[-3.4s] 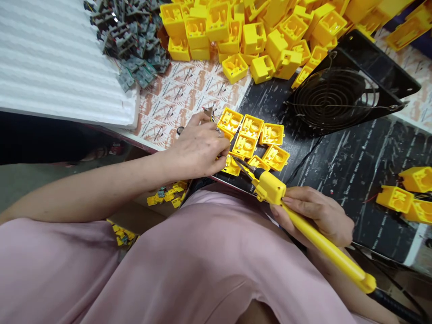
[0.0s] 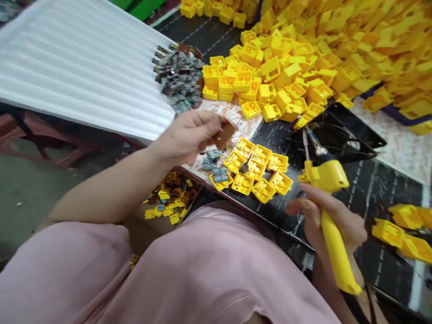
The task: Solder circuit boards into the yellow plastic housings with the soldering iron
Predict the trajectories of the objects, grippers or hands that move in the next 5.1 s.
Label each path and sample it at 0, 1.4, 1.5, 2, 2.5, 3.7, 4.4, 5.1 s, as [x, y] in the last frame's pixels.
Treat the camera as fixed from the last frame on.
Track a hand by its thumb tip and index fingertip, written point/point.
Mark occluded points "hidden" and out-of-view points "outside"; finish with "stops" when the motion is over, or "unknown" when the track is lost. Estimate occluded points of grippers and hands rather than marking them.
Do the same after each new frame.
yellow soldering iron: [327, 207] [372, 230] [375, 232] [305, 221] [312, 221] [319, 222] [328, 229] [325, 222]
left hand: [241, 125]/[228, 138] [243, 160]/[240, 162] [243, 159]/[241, 160] [247, 158]/[241, 160] [249, 157]/[241, 160] [247, 163]/[240, 166] [248, 164]/[241, 170] [240, 170]/[235, 167]

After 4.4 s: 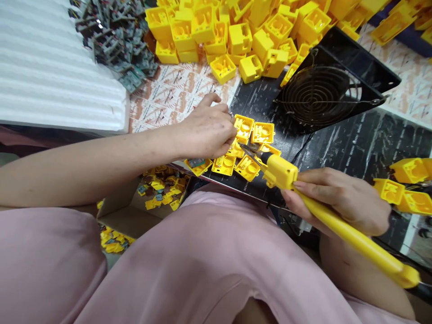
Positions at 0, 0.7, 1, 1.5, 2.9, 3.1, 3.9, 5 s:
yellow soldering iron: [314, 203] [311, 195] [314, 205] [311, 208] hidden hidden [274, 114] [318, 160]
small green-brown circuit board: hidden hidden hidden hidden hidden hidden [184, 88] [222, 166]
left hand: [225, 141]/[220, 149] [214, 150]/[210, 147] [212, 150]/[211, 155] [213, 153]/[211, 158] [217, 154]/[212, 159] [214, 149]/[211, 151] [192, 94]/[188, 92] [264, 159]/[249, 155]
right hand: [278, 190]/[284, 194] [285, 184]/[317, 168] [291, 188]/[320, 177] [286, 195]/[312, 178] unknown

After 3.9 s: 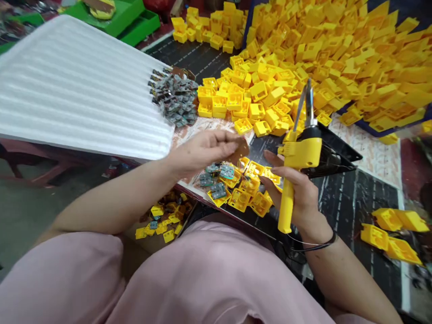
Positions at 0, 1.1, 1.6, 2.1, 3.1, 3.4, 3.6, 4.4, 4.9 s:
yellow soldering iron: [292, 171] [323, 206] [317, 205] [388, 244] [298, 213] [298, 211] [313, 217] [312, 220] [303, 215]
small green-brown circuit board: [238, 149] [248, 200] [255, 211] hidden hidden hidden hidden hidden hidden
left hand: [245, 155]/[237, 150] [286, 201]/[271, 195] [271, 202]/[263, 201] [241, 166]/[239, 166] [246, 161]/[244, 163] [247, 162]/[244, 164] [247, 161]/[244, 164] [244, 167]/[241, 169] [246, 168]/[239, 167]
right hand: [261, 179]/[268, 172] [278, 204]/[295, 197] [276, 204]/[297, 201] [389, 253]/[407, 208] [277, 199]/[289, 206] [278, 199]/[291, 207] [289, 200]/[302, 208] [287, 208]/[298, 201] [281, 205]/[292, 209]

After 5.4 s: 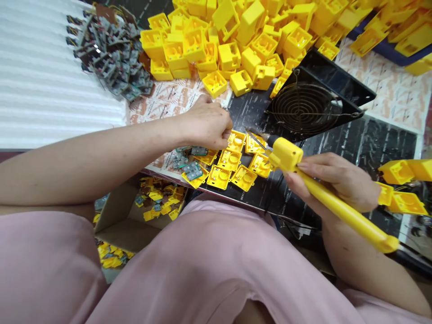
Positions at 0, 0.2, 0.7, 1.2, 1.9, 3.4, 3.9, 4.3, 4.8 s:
yellow soldering iron: [311, 183] [307, 176] [271, 141] [269, 139] [278, 141] [316, 169] [331, 175] [343, 179] [357, 184]
small green-brown circuit board: hidden hidden hidden hidden [212, 157] [220, 153] [212, 147] [206, 143] [200, 139]
yellow plastic housing: [261, 165] [261, 165] [259, 165] [246, 162] hidden [249, 162] stops
yellow plastic housing: [256, 143] [256, 143] [253, 142] [246, 141] stops
left hand: [228, 140]/[218, 138] [230, 140]/[218, 138] [241, 184]/[250, 153] [179, 110]/[182, 113] [242, 130]/[242, 134] [253, 127]/[253, 135] [238, 128]/[238, 129] [230, 130]/[232, 132] [231, 127]/[229, 130]
right hand: [282, 175]/[292, 169] [273, 177]/[285, 148] [261, 153]/[252, 147] [244, 156]/[244, 143] [238, 160]/[238, 153] [271, 174]/[283, 170] unknown

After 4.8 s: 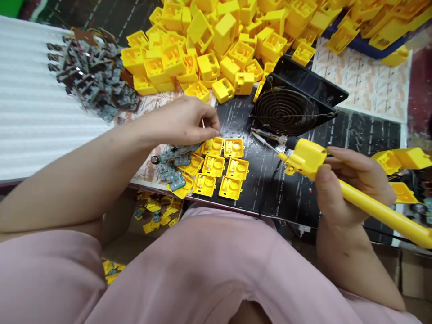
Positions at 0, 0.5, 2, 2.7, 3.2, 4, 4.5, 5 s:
yellow soldering iron: [337, 184] [310, 188] [316, 184] [311, 186] [298, 188] [297, 188] [302, 187] [307, 187]
small green-brown circuit board: [187, 150] hidden hidden hidden hidden hidden [205, 145] [205, 145]
left hand: [216, 136]/[216, 138] [217, 149]/[218, 153] [220, 149]/[220, 151] [218, 136]/[219, 137] [222, 139]/[220, 141] [223, 140]/[221, 142] [205, 123]/[208, 126] [62, 41]/[65, 23]
right hand: [311, 169]/[336, 149] [282, 181]/[291, 170] [285, 174]/[297, 151] [285, 176]/[299, 157] [274, 176]/[284, 165] [267, 175]/[281, 181] unknown

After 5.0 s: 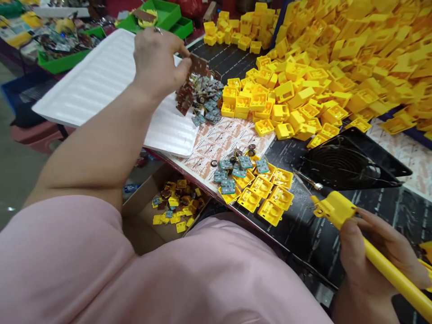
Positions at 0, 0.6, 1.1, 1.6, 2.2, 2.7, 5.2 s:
yellow soldering iron: [361, 238] [398, 236] [347, 220] [398, 249] [391, 287] outside [419, 281]
small green-brown circuit board: [198, 67] [264, 123] [289, 163] [329, 227] [285, 212] hidden hidden
small green-brown circuit board: [184, 97] [245, 126] [203, 119] [160, 112] [172, 116] stops
left hand: [223, 82]/[222, 73] [255, 117]/[256, 122] [268, 167]/[266, 168] [215, 121]/[220, 117] [324, 208]/[307, 209] [275, 183]/[268, 185] [273, 188]/[268, 190]
right hand: [336, 216]/[355, 210] [350, 220]/[407, 204] [299, 201]/[313, 191] [313, 222]/[349, 219] [313, 255]/[351, 273] outside [422, 267]/[386, 243]

